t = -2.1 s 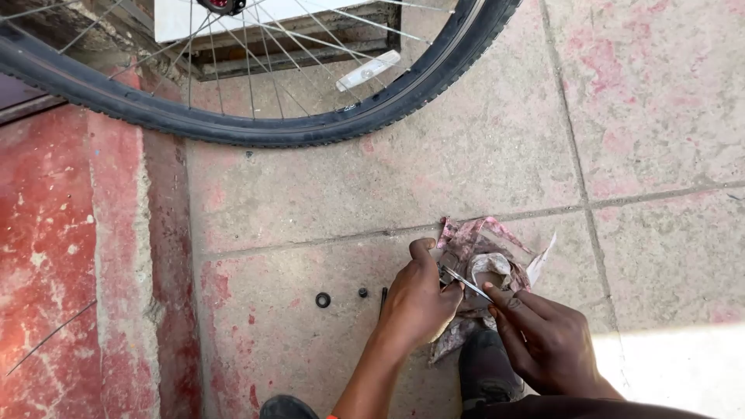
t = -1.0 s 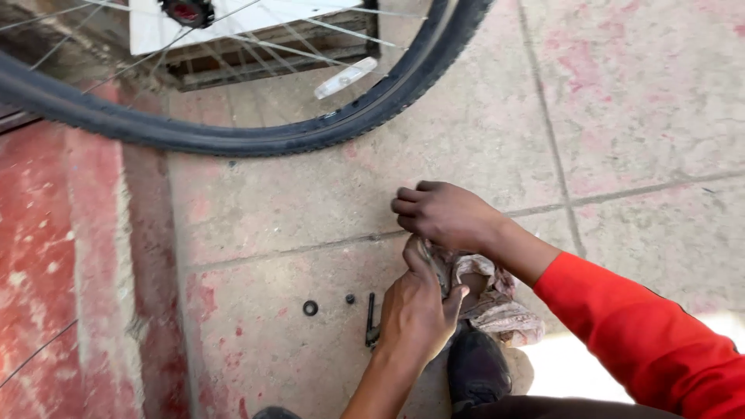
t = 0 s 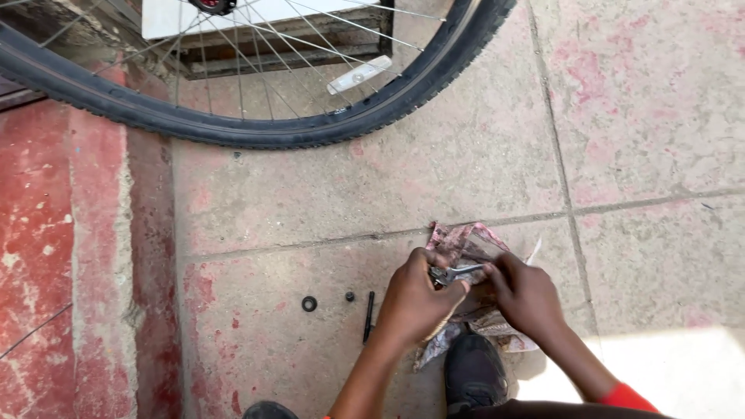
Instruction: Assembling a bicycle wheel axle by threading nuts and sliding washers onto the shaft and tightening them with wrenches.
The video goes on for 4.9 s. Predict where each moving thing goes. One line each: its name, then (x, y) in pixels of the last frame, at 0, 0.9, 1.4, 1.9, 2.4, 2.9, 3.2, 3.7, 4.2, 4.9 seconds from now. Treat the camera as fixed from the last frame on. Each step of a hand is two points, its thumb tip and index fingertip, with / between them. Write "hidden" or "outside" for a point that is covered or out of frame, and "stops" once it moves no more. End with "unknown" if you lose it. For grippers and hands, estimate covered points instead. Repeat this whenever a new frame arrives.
silver open-ended wrench: (471, 271) (476, 268) (476, 268) (479, 269) (495, 273) (496, 278) (497, 276) (534, 282) (546, 282) (599, 250)
red-handled flat wrench: (438, 274) (427, 260) (435, 254) (439, 256) (448, 266) (443, 266) (440, 266) (442, 266) (442, 264) (452, 269)
dark axle with cones and nuts: (441, 277) (415, 309) (429, 309) hidden hidden hidden hidden hidden hidden hidden
left hand: (465, 283)/(446, 270) (412, 249)/(427, 247) (430, 254)/(440, 277) (434, 257)/(439, 281) (451, 268)/(458, 288) (438, 265)/(440, 291) (435, 269)/(436, 293) (438, 264)/(439, 291) (439, 262)/(445, 282) (447, 264)/(449, 266)
right hand: (486, 267)/(490, 279) (413, 335)/(430, 353) (427, 327)/(430, 339) (464, 282)/(467, 273) (486, 297)/(505, 306) (477, 293)/(501, 312) (479, 290)/(503, 311) (502, 296)/(496, 283) (534, 279)/(523, 283) (585, 254)/(593, 239)

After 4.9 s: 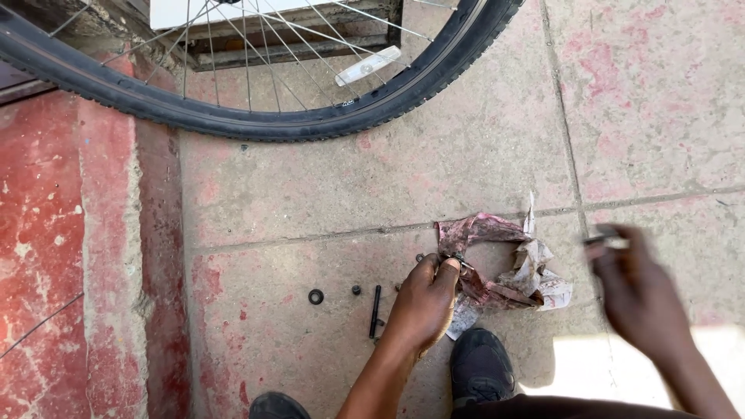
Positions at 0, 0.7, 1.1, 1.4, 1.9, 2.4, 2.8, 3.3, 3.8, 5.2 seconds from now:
silver open-ended wrench: (608, 244) (507, 276) (510, 271) (508, 280) (482, 269) (465, 269) (456, 250) (464, 296) hidden (438, 284)
red-handled flat wrench: (458, 262) (465, 263) (468, 263) (466, 265) (459, 262) (437, 238) (422, 223) (442, 241) (434, 248) (345, 232)
left hand: (452, 256)/(455, 259) (481, 274)/(484, 280) (487, 277)/(461, 265) (485, 276)/(485, 281) (466, 267)/(470, 277) (458, 271)/(444, 259) (455, 291)/(449, 276) (481, 297)/(463, 288) (447, 273)/(441, 268) (371, 237)/(395, 278)
right hand: (593, 248)/(601, 233) (532, 290)/(531, 292) (544, 290)/(554, 305) (543, 293)/(541, 300) (519, 291)/(500, 276) (471, 269)/(431, 249) (470, 233)/(463, 225) (487, 270)/(480, 271) (459, 287)/(460, 279) (464, 303)/(460, 274)

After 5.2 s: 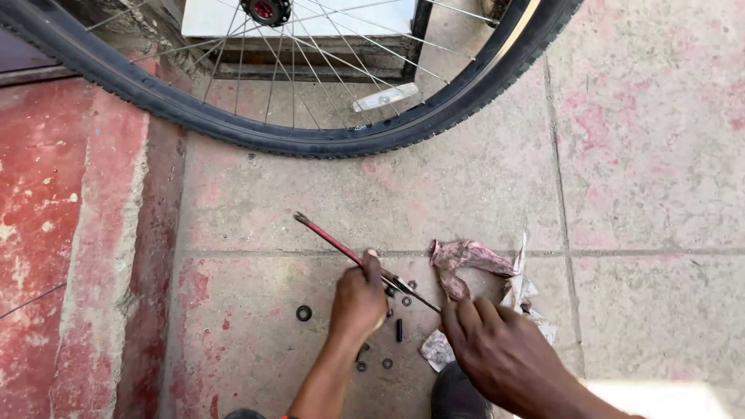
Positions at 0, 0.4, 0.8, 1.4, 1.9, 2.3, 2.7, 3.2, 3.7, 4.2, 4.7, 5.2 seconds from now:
silver open-ended wrench: (433, 307) (455, 297) (409, 364) (448, 297) (441, 299) (435, 300) (428, 292) (431, 300) outside hidden (270, 386) outside
red-handled flat wrench: (343, 249) (402, 254) (353, 269) (327, 225) (351, 229) (368, 238) (391, 246) (194, 174) hidden hidden hidden hidden
dark axle with cones and nuts: (391, 287) (441, 327) (393, 308) (395, 261) (400, 269) (376, 287) (337, 316) (231, 397) hidden outside hidden hidden
left hand: (369, 256)/(388, 299) (441, 273)/(437, 324) (374, 266)/(400, 301) (388, 243)/(404, 247) (393, 247)/(409, 246) (402, 255)/(407, 242) (417, 262)/(406, 257) (340, 270)/(324, 344) unknown
right hand: (454, 330)/(452, 301) (442, 269)/(441, 269) (445, 331)/(447, 316) (464, 323)/(450, 286) (450, 322)/(438, 288) (443, 330)/(436, 288) (435, 319)/(427, 292) (401, 331)/(431, 301) (14, 410)/outside unknown

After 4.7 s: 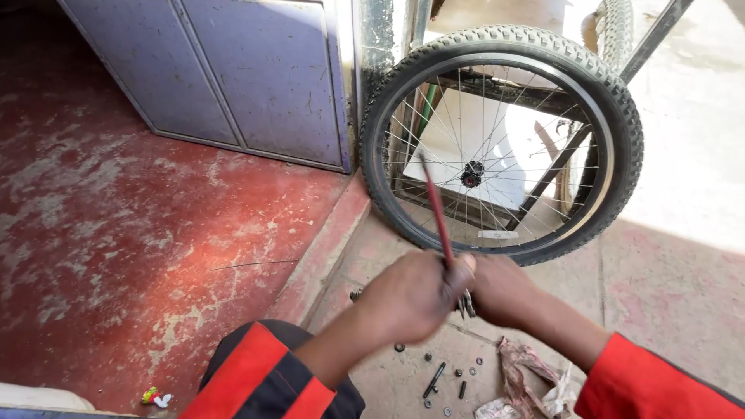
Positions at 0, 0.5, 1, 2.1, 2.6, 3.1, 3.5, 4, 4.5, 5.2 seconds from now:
silver open-ended wrench: (468, 298) (476, 259) (451, 245) (437, 253) (473, 298) (468, 298) (441, 273) (468, 299) (455, 292) (479, 240)
red-handled flat wrench: (440, 223) (465, 273) (328, 173) (334, 203) (450, 271) (417, 244) (371, 193) (420, 250) (420, 225) (371, 189)
dark axle with cones and nuts: (405, 299) (426, 342) (360, 236) (366, 253) (399, 285) (431, 317) (407, 262) (435, 323) (431, 301) (415, 261)
left hand: (476, 254)/(448, 300) (494, 307)/(456, 355) (386, 185)/(409, 210) (396, 199)/(410, 219) (478, 324)/(451, 354) (454, 258)/(426, 317) (412, 197)/(404, 259) (453, 263)/(422, 320) (454, 243)/(434, 300) (422, 210)/(436, 253)
right hand: (479, 285)/(466, 288) (463, 215)/(485, 217) (459, 256)/(433, 241) (444, 268)/(422, 242) (439, 293)/(440, 290) (495, 288)/(483, 267) (451, 298)/(460, 290) (495, 278)/(493, 263) (476, 276)/(460, 280) (453, 244)/(437, 249)

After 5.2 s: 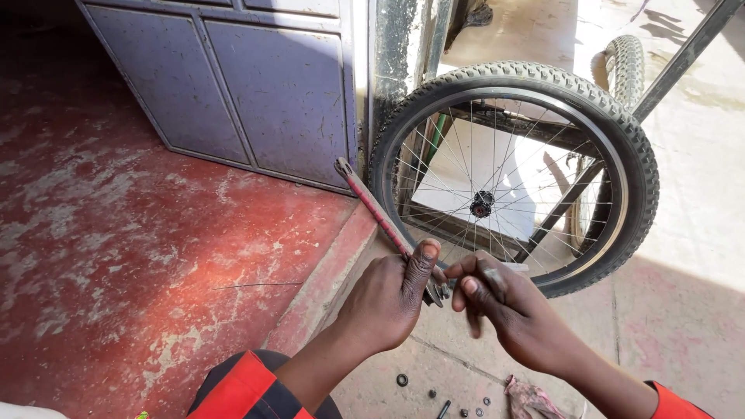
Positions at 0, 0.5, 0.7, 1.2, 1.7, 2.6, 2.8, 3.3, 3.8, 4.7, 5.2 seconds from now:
silver open-ended wrench: (491, 277) (464, 291) (466, 298) (470, 280) (467, 295) (464, 311) (466, 317) (468, 307) (472, 302) (479, 290) (478, 298)
red-handled flat wrench: (382, 219) (411, 234) (409, 229) (406, 226) (409, 231) (423, 232) (429, 229) (411, 227) (433, 293) (364, 394) (364, 394)
dark axle with cones and nuts: (425, 296) (396, 309) (393, 311) (392, 308) (395, 312) (394, 315) (393, 315) (446, 313) (443, 305) (436, 291) (437, 310)
left hand: (434, 244)/(446, 287) (463, 282)/(457, 300) (450, 279)/(449, 297) (452, 275)/(446, 297) (461, 282)/(449, 311) (438, 285)/(422, 310) (440, 283)/(421, 319) (450, 268)/(425, 335) (432, 261)/(437, 324) (440, 258)/(426, 317) (449, 247)/(455, 304)
right hand: (465, 279)/(447, 283) (446, 297)/(456, 317) (440, 309)/(454, 309) (449, 294)/(456, 294) (444, 305)/(451, 296) (445, 312)/(450, 313) (448, 318)/(449, 322) (457, 304)/(453, 308) (459, 303)/(455, 300) (449, 297)/(450, 296) (428, 315)/(434, 318)

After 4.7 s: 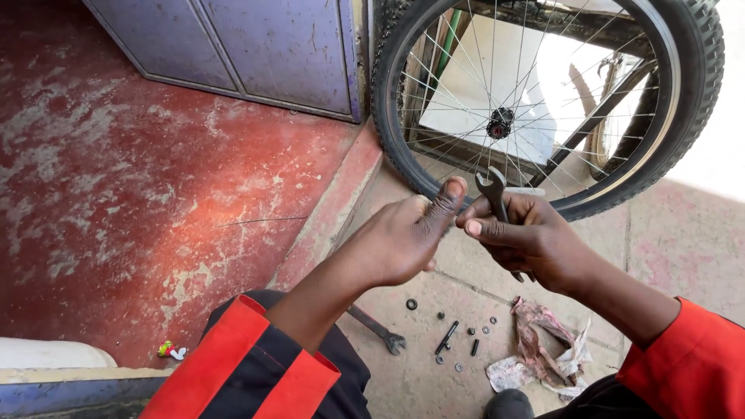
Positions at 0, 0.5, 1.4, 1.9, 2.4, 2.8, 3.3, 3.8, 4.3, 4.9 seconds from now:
silver open-ended wrench: (502, 219) (503, 228) (521, 197) (510, 203) (508, 207) (512, 205) (522, 199) (513, 204) (509, 216) (515, 210)
dark axle with cones and nuts: (454, 221) (456, 242) (467, 212) (465, 217) (453, 219) (448, 220) (438, 200) (422, 183) (431, 175) (433, 169)
dark metal washer: hidden hidden (446, 218) (423, 213) (420, 213) hidden hidden hidden (431, 181) (431, 166)
left hand: (463, 182)/(442, 249) (475, 168)/(476, 234) (435, 212)/(450, 210) (456, 219)/(448, 218) (448, 216)/(447, 223) (449, 222)/(449, 225) (455, 191)/(446, 210) (420, 179)/(427, 179) (443, 185)/(425, 161) (446, 182)/(425, 159)
right hand: (468, 227)/(469, 226) (445, 248)/(451, 251) (494, 194)/(501, 215) (491, 197)/(503, 226) (480, 208)/(489, 233) (481, 209)/(487, 231) (503, 190)/(498, 202) (497, 222)/(480, 204) (467, 234)/(463, 220) (463, 230)/(484, 225)

